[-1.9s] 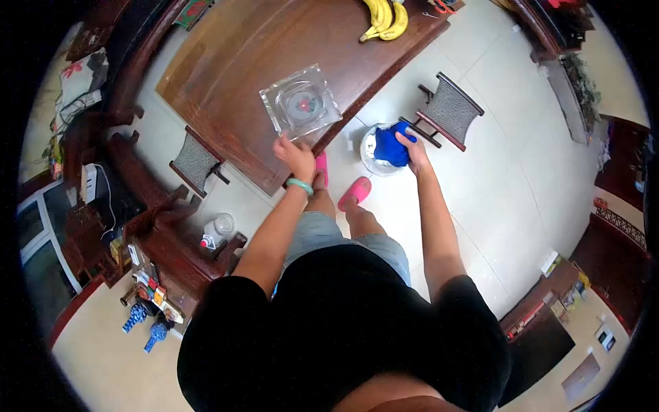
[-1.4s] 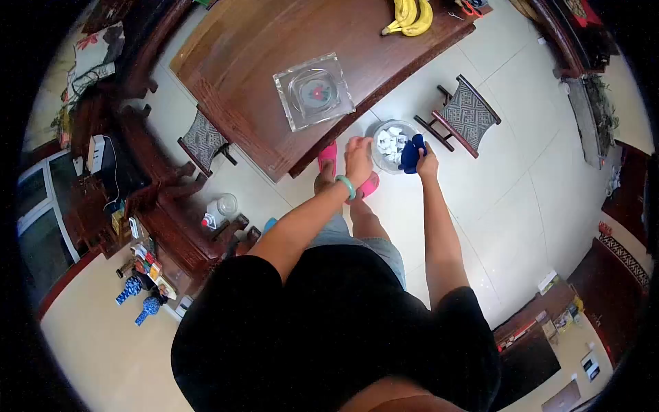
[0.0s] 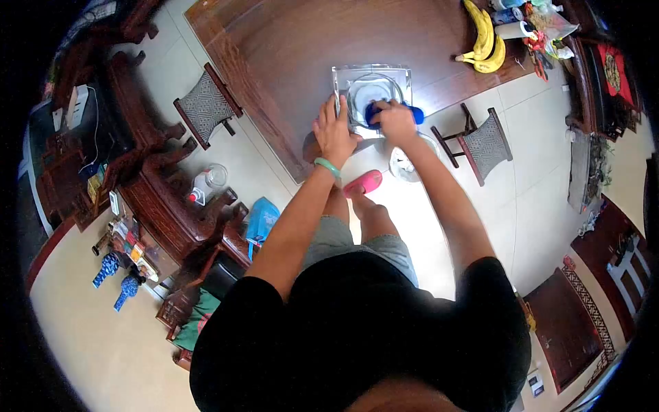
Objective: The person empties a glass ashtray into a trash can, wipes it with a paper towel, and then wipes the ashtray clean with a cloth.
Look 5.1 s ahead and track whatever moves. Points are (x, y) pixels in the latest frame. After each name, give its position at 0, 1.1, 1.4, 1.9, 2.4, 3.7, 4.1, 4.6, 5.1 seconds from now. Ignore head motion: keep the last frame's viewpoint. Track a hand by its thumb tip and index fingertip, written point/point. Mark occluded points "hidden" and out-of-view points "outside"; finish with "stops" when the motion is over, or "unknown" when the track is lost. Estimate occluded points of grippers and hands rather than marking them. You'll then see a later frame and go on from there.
square glass ashtray: (372, 100) (372, 99) (372, 99) (372, 99) (371, 100) (365, 98) (358, 92) (353, 83) (387, 136)
blue cloth: (393, 113) (392, 105) (376, 95) (361, 139) (410, 117) (393, 118) (392, 107) (390, 84) (417, 112)
left hand: (359, 137)/(345, 98) (356, 139)/(342, 98) (357, 140)/(340, 98) (353, 140)/(339, 98) (355, 136)/(336, 97) (350, 104)/(342, 101) (345, 102)/(333, 100) (343, 94)/(333, 99) (388, 153)/(382, 159)
right hand: (382, 121)/(377, 120) (378, 119)/(378, 118) (366, 110)/(353, 96) (355, 116)/(362, 113) (401, 119)/(397, 110) (392, 107)/(406, 104) (387, 93)/(403, 88) (377, 74)/(383, 65) (404, 115)/(401, 103)

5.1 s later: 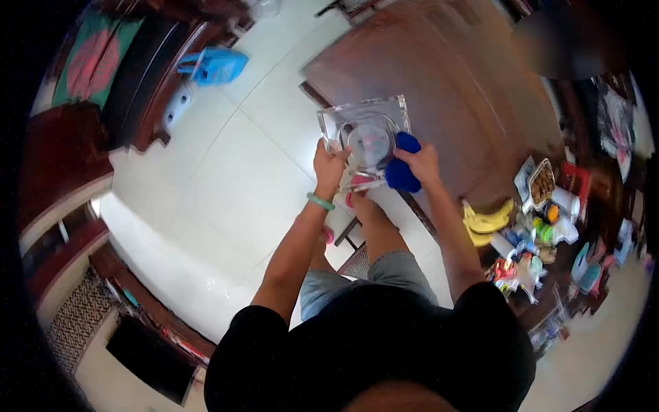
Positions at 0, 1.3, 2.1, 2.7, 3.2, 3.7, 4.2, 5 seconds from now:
square glass ashtray: (367, 142) (293, 236) (313, 249) (321, 245) stops
blue cloth: (404, 165) (318, 225) (342, 237) (357, 219) (312, 271) (321, 252) (307, 269) (318, 247)
left hand: (349, 148)/(338, 145) (291, 246)/(281, 243) (308, 267)/(301, 262) (319, 254)/(306, 252) (319, 257)/(307, 256) (318, 255)/(307, 254) (315, 251)/(304, 250) (318, 256)/(309, 256)
right hand: (397, 152)/(406, 148) (307, 224)/(310, 221) (331, 236)/(331, 230) (350, 226)/(357, 201) (316, 274)/(307, 271) (326, 255)/(316, 250) (314, 271)/(304, 273) (321, 251)/(315, 243)

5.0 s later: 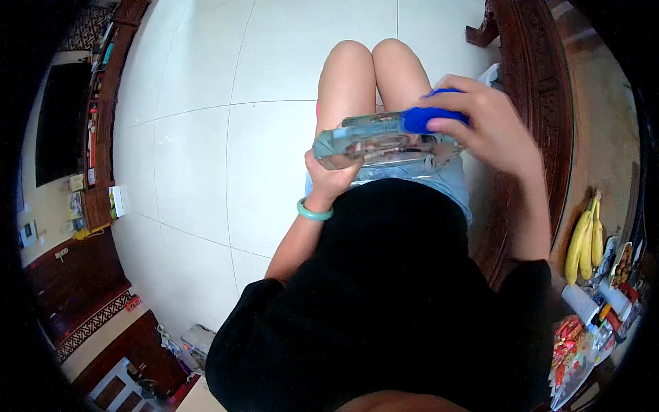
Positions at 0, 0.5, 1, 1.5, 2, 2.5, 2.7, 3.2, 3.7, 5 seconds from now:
square glass ashtray: (388, 144) (397, 162) (403, 182) (404, 180) (404, 180) (404, 179) (401, 185) (399, 178) stops
blue cloth: (433, 112) (365, 125) (358, 142) (359, 140) (359, 141) (360, 141) (397, 143) (393, 140) (448, 137) (471, 165)
left hand: (366, 152)/(351, 137) (373, 169)/(352, 158) (374, 180)/(357, 156) (373, 180)/(354, 164) (375, 175)/(354, 170) (373, 181)/(352, 170) (372, 184)/(350, 173) (373, 179)/(356, 171) (384, 202)/(356, 160) (383, 183)/(367, 167)
right hand: (433, 123)/(430, 104) (371, 142)/(355, 128) (372, 162)/(354, 152) (372, 154)/(358, 145) (376, 156)/(361, 149) (372, 159)/(356, 150) (409, 164)/(389, 157) (395, 160)/(378, 151) (446, 159)/(427, 144) (479, 207)/(458, 170)

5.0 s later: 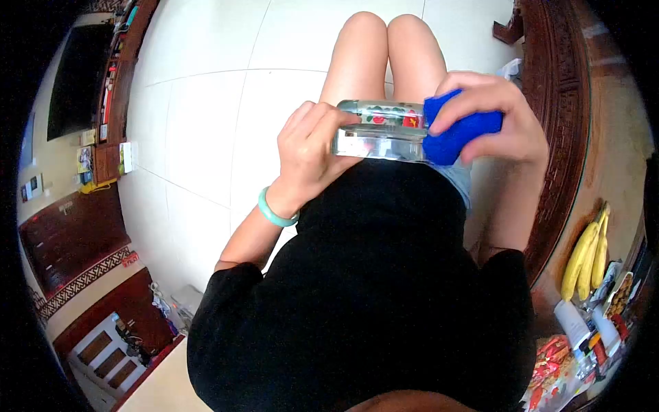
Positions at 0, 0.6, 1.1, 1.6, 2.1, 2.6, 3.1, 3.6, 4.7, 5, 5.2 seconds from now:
square glass ashtray: (386, 134) (383, 137) (385, 133) (387, 130) (375, 112) (376, 129) (375, 137) (374, 131) (371, 136) stops
blue cloth: (458, 127) (422, 142) (430, 138) (418, 129) (436, 109) (436, 140) (435, 149) (433, 141) (405, 133) (412, 137) (381, 137)
left hand: (369, 144)/(351, 124) (369, 149)/(353, 124) (373, 141)/(355, 124) (375, 132)/(360, 121) (358, 154)/(367, 86) (134, 181)/(142, 2) (150, 231)/(114, 64) (143, 239)/(91, 106) (379, 170)/(365, 125) (374, 172)/(360, 130) (373, 169)/(361, 128)
right hand: (465, 176)/(444, 131) (426, 157)/(419, 140) (431, 151)/(425, 132) (417, 144)/(414, 123) (438, 148)/(429, 97) (437, 165)/(425, 131) (434, 172)/(425, 141) (433, 166)/(421, 132) (393, 150)/(395, 120) (404, 153)/(403, 127) (375, 148)/(379, 129)

